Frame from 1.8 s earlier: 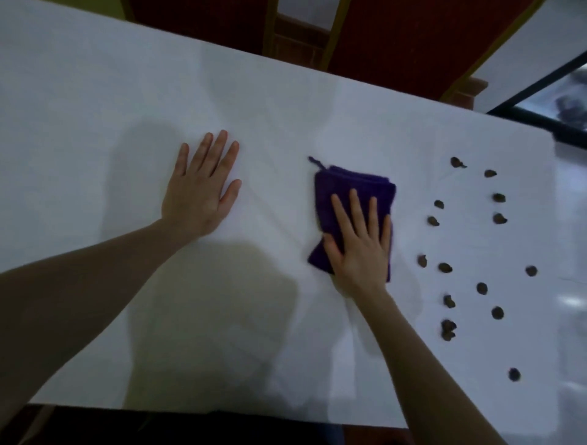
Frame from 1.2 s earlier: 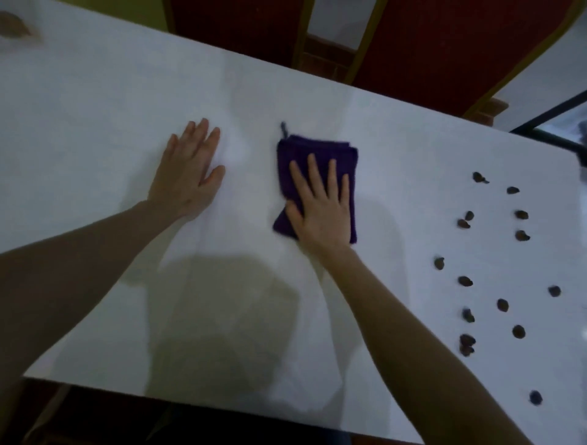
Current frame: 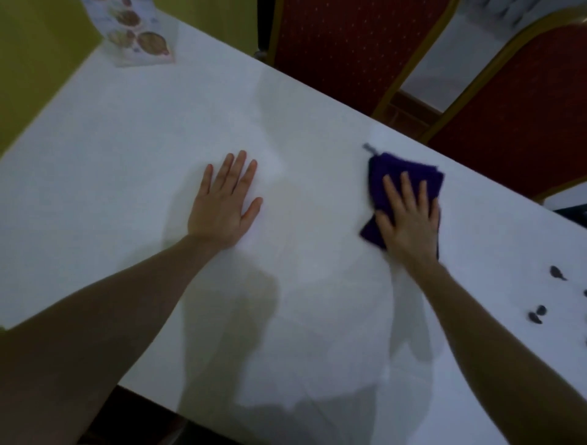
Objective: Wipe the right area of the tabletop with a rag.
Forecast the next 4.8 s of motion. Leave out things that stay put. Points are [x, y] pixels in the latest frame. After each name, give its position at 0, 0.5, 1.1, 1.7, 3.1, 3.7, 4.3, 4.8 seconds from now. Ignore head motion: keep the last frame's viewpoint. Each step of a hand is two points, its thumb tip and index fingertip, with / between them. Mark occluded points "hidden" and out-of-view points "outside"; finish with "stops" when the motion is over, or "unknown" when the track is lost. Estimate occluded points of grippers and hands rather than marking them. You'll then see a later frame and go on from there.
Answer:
purple rag: [404, 202] [260, 209] [318, 216] [380, 298] outside outside [447, 393] [508, 327]
brown debris pieces: [550, 300] [550, 300] [550, 300] [550, 300] [550, 300] outside outside outside
left hand: [256, 197]/[249, 164] [186, 252]/[171, 218] [191, 277]/[175, 241] [192, 343]/[181, 300] [378, 393]/[381, 348] [402, 400]/[402, 352] [402, 314]/[405, 276] [419, 310]/[425, 273]
right hand: [378, 213]/[388, 182] [239, 233]/[235, 197] [287, 229]/[299, 192] [344, 304]/[361, 268] outside/[451, 420] outside [421, 409]/[427, 370] [486, 325]/[504, 298]

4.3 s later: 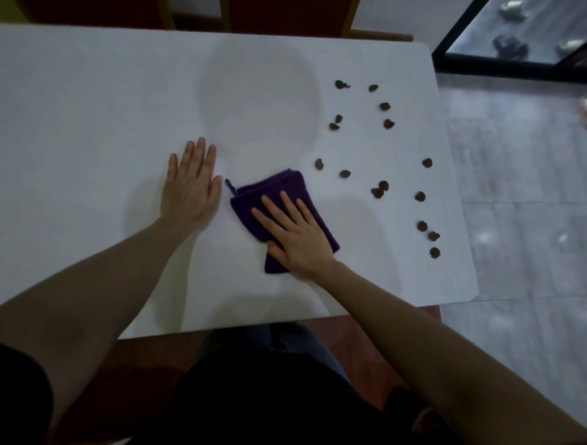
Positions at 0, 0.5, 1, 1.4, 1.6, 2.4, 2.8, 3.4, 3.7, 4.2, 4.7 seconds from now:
purple rag: [283, 217] [312, 145] [376, 173] [401, 190] [373, 190] [302, 84] [355, 76] [411, 139] [414, 154] [340, 172] [384, 215]
brown debris pieces: [383, 169] [388, 162] [417, 178] [437, 200] [433, 199] [433, 199] [390, 113] [438, 184] [438, 195] [433, 224] [433, 224]
left hand: [216, 176]/[208, 147] [230, 167]/[224, 136] [284, 153]/[280, 126] [284, 141]/[280, 112] [271, 125]/[268, 97] [257, 114]/[255, 86] [263, 118]/[261, 90] [263, 119]/[261, 90] [259, 122]/[258, 90] [270, 185]/[268, 152] [279, 201]/[275, 169]
right hand: [269, 239]/[259, 208] [294, 151]/[299, 124] [359, 174]/[368, 148] [381, 191]/[393, 165] [351, 195]/[361, 166] [284, 93]/[285, 67] [332, 76]/[345, 55] [387, 135]/[408, 116] [389, 147]/[410, 128] [317, 180]/[325, 151] [361, 226]/[368, 195]

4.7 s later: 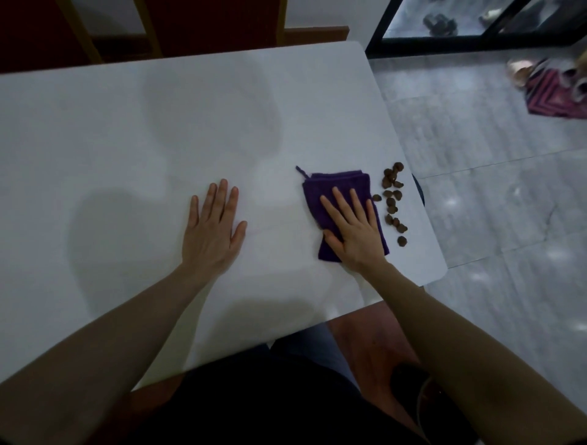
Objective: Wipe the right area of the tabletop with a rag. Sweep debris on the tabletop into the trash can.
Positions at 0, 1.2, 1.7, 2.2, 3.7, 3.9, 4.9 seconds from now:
purple rag: [346, 213] [355, 216] [355, 216] [355, 216] [355, 216] [355, 216] [366, 224]
black lined trash can: [419, 191] [419, 191] [419, 191] [391, 197] [512, 175] [504, 183] [475, 207]
left hand: [240, 221]/[230, 189] [446, 184]/[429, 156] [438, 181]/[429, 160] [370, 205]/[365, 185] [445, 187]/[445, 152] [440, 185]/[432, 154] [379, 229]/[370, 206]
right hand: [326, 229]/[327, 197] [493, 199]/[495, 177] [476, 190]/[479, 171] [413, 197]/[417, 178] [573, 170]/[581, 134] [569, 179]/[579, 144] [528, 196]/[532, 164]

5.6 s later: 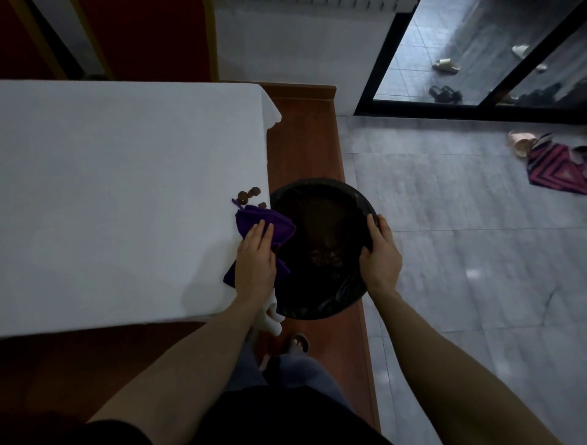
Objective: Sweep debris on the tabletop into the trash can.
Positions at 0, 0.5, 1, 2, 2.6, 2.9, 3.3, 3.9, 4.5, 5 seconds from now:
purple rag: [261, 243] [276, 244] [229, 186] [209, 194] [275, 210] [253, 200] [190, 206] [194, 201] stops
black lined trash can: [316, 248] [310, 238] [308, 230] [298, 219] [304, 227] [305, 226] [304, 225] [365, 208] [366, 203] [338, 230]
left hand: [267, 251]/[267, 226] [283, 253]/[285, 230] [221, 187]/[220, 160] [214, 192]/[213, 174] [278, 216]/[285, 194] [255, 199]/[261, 185] [199, 207]/[197, 186] [300, 196]/[299, 164] [311, 205]/[315, 175] [301, 231]/[303, 209]
right hand: [369, 246]/[372, 213] [360, 232]/[361, 199] [356, 224]/[355, 189] [343, 214]/[342, 181] [349, 223]/[349, 190] [350, 221]/[350, 188] [353, 222]/[355, 189] [432, 231]/[450, 198] [413, 224]/[424, 202] [370, 247]/[378, 231]

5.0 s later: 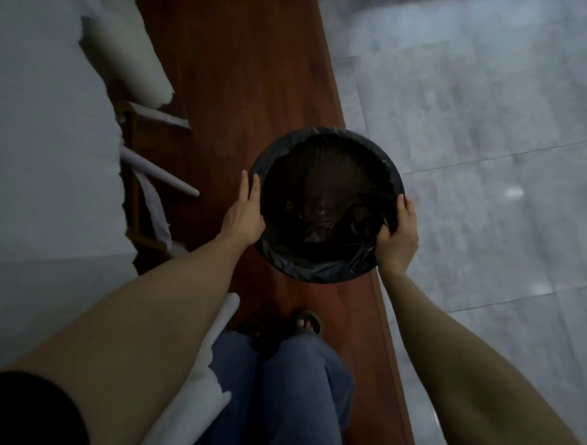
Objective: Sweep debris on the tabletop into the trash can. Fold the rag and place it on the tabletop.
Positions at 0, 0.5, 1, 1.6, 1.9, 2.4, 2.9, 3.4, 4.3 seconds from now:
black lined trash can: [326, 205] [323, 210] [317, 214] [317, 214] [317, 214] [317, 214] [317, 214] [317, 214] hidden
left hand: [257, 216]/[253, 173] [258, 224]/[264, 184] [262, 216]/[259, 168] outside outside unknown
right hand: [388, 228]/[403, 196] [376, 236]/[390, 205] [379, 235]/[402, 194] [163, 284]/[222, 149] outside outside outside outside outside

